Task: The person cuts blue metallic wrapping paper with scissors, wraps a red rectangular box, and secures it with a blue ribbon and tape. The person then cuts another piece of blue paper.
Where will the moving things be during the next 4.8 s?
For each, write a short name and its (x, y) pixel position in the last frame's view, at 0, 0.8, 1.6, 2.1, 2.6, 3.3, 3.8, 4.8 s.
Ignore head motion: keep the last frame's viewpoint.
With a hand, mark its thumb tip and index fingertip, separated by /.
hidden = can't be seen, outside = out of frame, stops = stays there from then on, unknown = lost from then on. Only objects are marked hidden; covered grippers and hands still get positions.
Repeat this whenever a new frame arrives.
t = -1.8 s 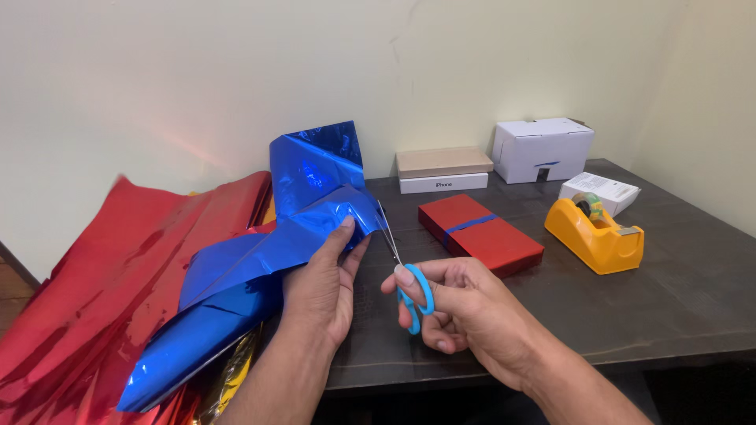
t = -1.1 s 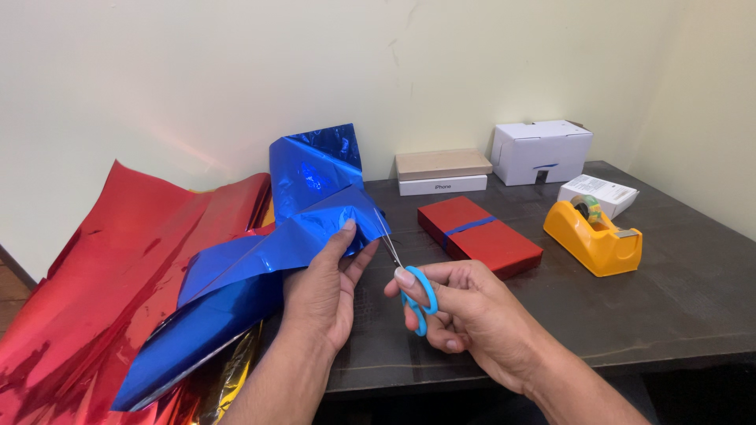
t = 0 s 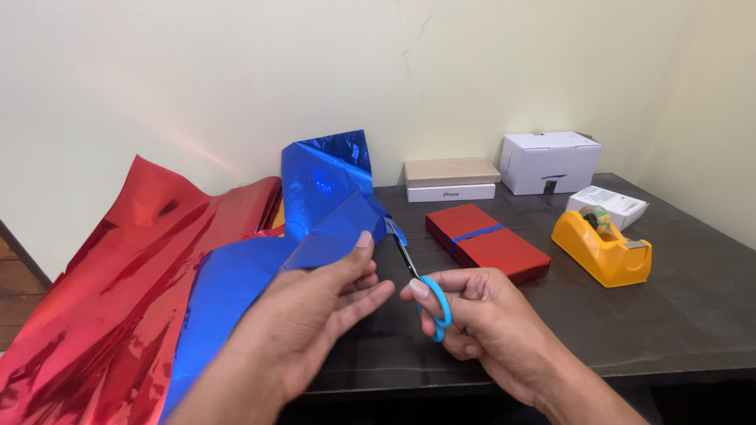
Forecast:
blue-handled scissors: (418, 279) (417, 279) (395, 305) (390, 303) (389, 293) (386, 309) (383, 308) (384, 296)
blue metallic wrapping paper sheet: (281, 250) (296, 254) (264, 248) (267, 256) (253, 266) stops
left hand: (362, 231)/(372, 259) (303, 195)/(291, 207) (256, 147)/(267, 134) (273, 176)/(261, 160) (341, 281)/(351, 296) (344, 271)/(348, 283) (348, 271)/(342, 275) (349, 275)/(346, 276)
right hand: (421, 289)/(406, 303) (417, 295)/(405, 302) (385, 314)/(400, 337) (378, 314)/(390, 336) (392, 297)/(392, 325) (375, 312)/(392, 354) (374, 313)/(379, 343) (378, 298)/(375, 333)

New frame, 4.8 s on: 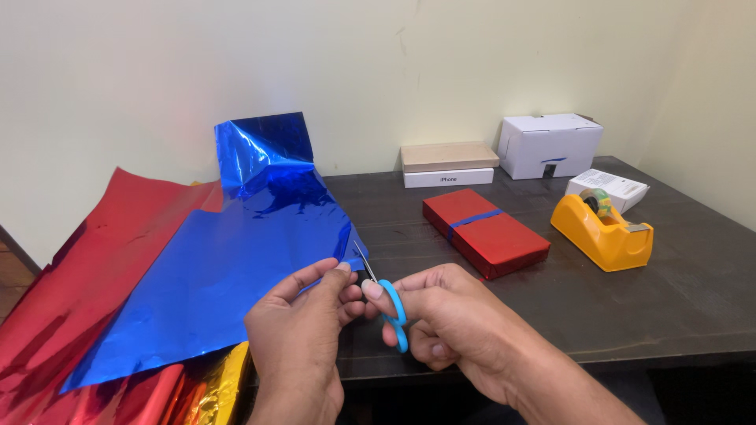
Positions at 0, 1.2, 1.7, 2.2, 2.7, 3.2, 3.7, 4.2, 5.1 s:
blue-handled scissors: (378, 283) (376, 279) (376, 279) (380, 277) (381, 268) (380, 268) (376, 270) (377, 266) (377, 252)
blue metallic wrapping paper sheet: (242, 257) (246, 258) (245, 260) (245, 262) (246, 266) (247, 269) (246, 272) (249, 274) (260, 279)
left hand: (343, 262)/(340, 263) (345, 266)/(344, 269) (346, 268)/(347, 270) (348, 270)/(349, 272) (353, 277)/(354, 280) (355, 285)/(356, 288) (359, 293)/(362, 296) (360, 297)/(362, 300) (369, 313)/(373, 320)
right hand: (372, 285)/(369, 321) (367, 280)/(364, 319) (371, 285)/(373, 320) (369, 275)/(371, 313) (371, 269)/(384, 305) (370, 272)/(381, 307) (363, 270)/(388, 308) (360, 262)/(386, 300) (359, 249)/(388, 289)

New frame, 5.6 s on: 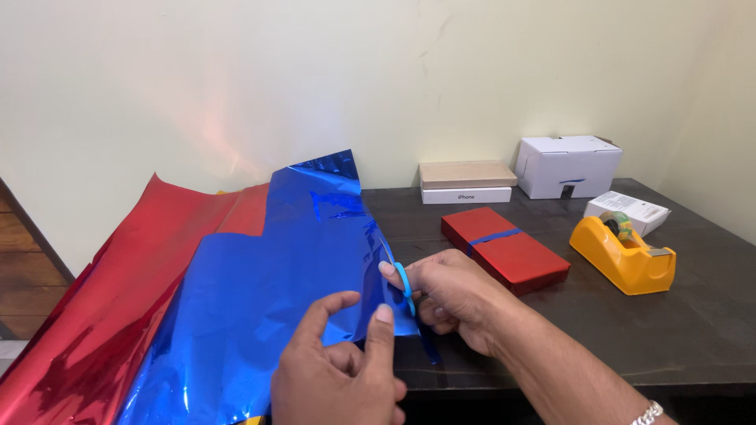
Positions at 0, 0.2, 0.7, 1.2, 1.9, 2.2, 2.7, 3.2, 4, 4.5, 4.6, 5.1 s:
blue-handled scissors: (398, 269) (397, 267) (396, 258) (399, 267) (399, 267) (402, 266) (399, 266) (403, 259) (407, 254) (406, 253) stops
blue metallic wrapping paper sheet: (278, 289) (267, 278) (275, 285) (272, 292) (272, 296) (272, 299) (272, 299) (281, 301) (290, 305) stops
thin blue metallic paper strip: (430, 347) (428, 347) (424, 343) (429, 345) (437, 346) (438, 353) (425, 358) (428, 359) (431, 362) (430, 363) (430, 363) (432, 368)
left hand: (389, 317)/(368, 317) (360, 260)/(347, 286) (409, 267)/(375, 265) (383, 293)/(376, 268) (369, 301)/(376, 266) (369, 312)/(380, 273) (371, 318)/(386, 279) (378, 335)/(399, 294) (390, 356)/(411, 313) (392, 356)/(414, 314) (392, 357)/(414, 315) (398, 363)/(419, 324)
right hand: (381, 263)/(408, 290) (381, 264)/(404, 295) (384, 260)/(415, 283) (381, 265)/(402, 300) (383, 265)/(396, 296) (383, 260)/(402, 291) (383, 260)/(405, 297) (386, 253)/(413, 291) (390, 248)/(413, 282) stops

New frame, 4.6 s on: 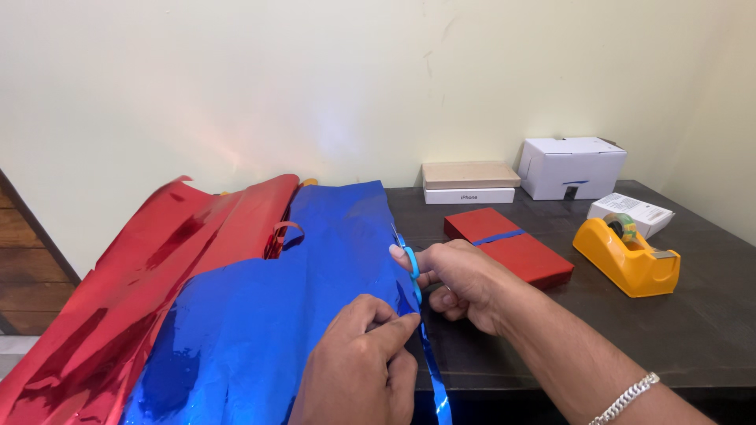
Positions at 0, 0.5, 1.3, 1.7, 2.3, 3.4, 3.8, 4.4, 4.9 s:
blue-handled scissors: (408, 253) (410, 248) (414, 240) (413, 237) (417, 236) (432, 222) (437, 214) (441, 205) (427, 193)
blue metallic wrapping paper sheet: (291, 307) (293, 309) (300, 306) (303, 305) (307, 306) (331, 310) (334, 311) (338, 260) (358, 303)
thin blue metallic paper strip: (431, 364) (433, 369) (438, 374) (439, 373) (444, 388) hidden hidden (450, 403) (442, 402)
left hand: (393, 357)/(415, 315) (399, 363)/(420, 324) (407, 371)/(422, 344) (412, 377)/(426, 350) (419, 386)/(433, 359) (450, 424)/(455, 386) (459, 413)/(463, 396) (438, 326)/(406, 302) (328, 149)/(304, 179)
right hand: (389, 247)/(413, 283) (393, 245)/(411, 278) (395, 234)/(414, 265) (394, 236)/(417, 265) (399, 230)/(416, 260) (413, 215)/(434, 244) (418, 207)/(442, 234) (420, 195)/(434, 223) (412, 198)/(406, 211)

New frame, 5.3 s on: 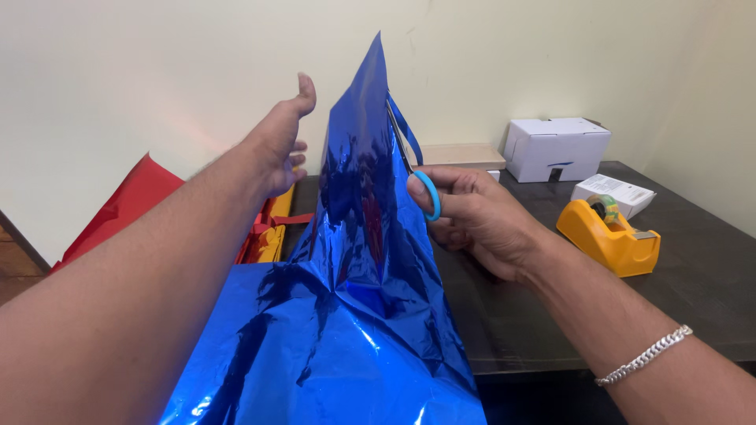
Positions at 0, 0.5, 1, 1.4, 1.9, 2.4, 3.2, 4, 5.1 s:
blue-handled scissors: (417, 175) (426, 177) (425, 175) (427, 172) (424, 163) (424, 164) (425, 162) (416, 169) (416, 158)
thin blue metallic paper strip: (406, 132) hidden hidden hidden hidden hidden (423, 147) (436, 256) (445, 251)
left hand: (311, 75)/(291, 113) (337, 97)/(353, 113) (354, 115)/(352, 106) (355, 121)/(351, 111) (355, 129)/(353, 115) (352, 130)/(352, 117) (352, 143)/(354, 140) (334, 60)/(273, 7) (369, 66)/(357, 68)
right hand: (407, 186)/(414, 199) (416, 188)/(408, 192) (414, 187)/(399, 183) (417, 181)/(401, 181) (414, 171)/(414, 187) (417, 176)/(413, 191) (422, 169)/(418, 189) (413, 185)/(399, 185) (411, 169)/(401, 178)

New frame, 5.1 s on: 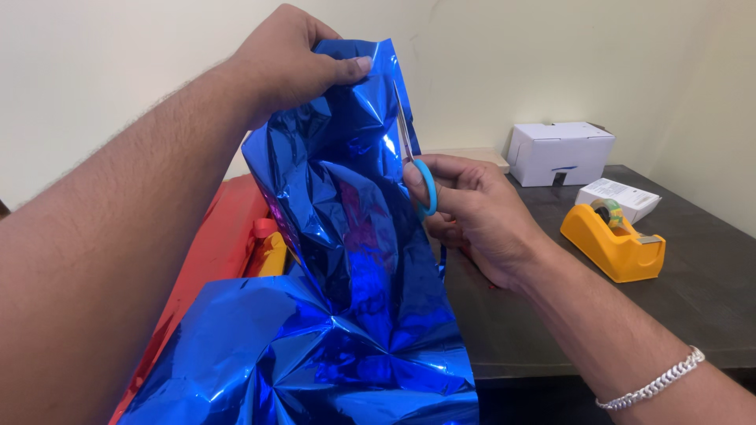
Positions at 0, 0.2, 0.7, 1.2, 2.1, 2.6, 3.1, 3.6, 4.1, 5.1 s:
blue-handled scissors: (415, 163) (416, 164) (416, 158) (415, 153) (414, 149) (426, 174) (388, 250) (414, 229) (395, 190) (335, 258)
blue metallic wrapping paper sheet: (337, 295) (337, 295) (339, 295) (337, 292) (336, 291) (318, 298) (294, 305) (315, 306) (312, 288) (219, 259)
thin blue metallic paper strip: (443, 257) (440, 257) (439, 247) (426, 223) (401, 181) (439, 279) stops
left hand: (367, 70)/(356, 73) (368, 72)/(357, 74) (370, 74)/(359, 78) (372, 78)/(361, 84) (375, 97)/(369, 102) (336, 105)/(324, 99) (283, 99)/(258, 95) (260, 176)/(236, 173) (349, 387)/(272, 267) (149, 266)/(67, 261)
right hand: (409, 175)/(399, 184) (409, 179)/(401, 183) (409, 173)/(400, 179) (408, 164)/(402, 177) (409, 168)/(391, 165) (416, 187)/(407, 192) (372, 276)/(389, 246) (390, 254)/(406, 233) (367, 205)/(382, 194) (317, 280)/(352, 267)

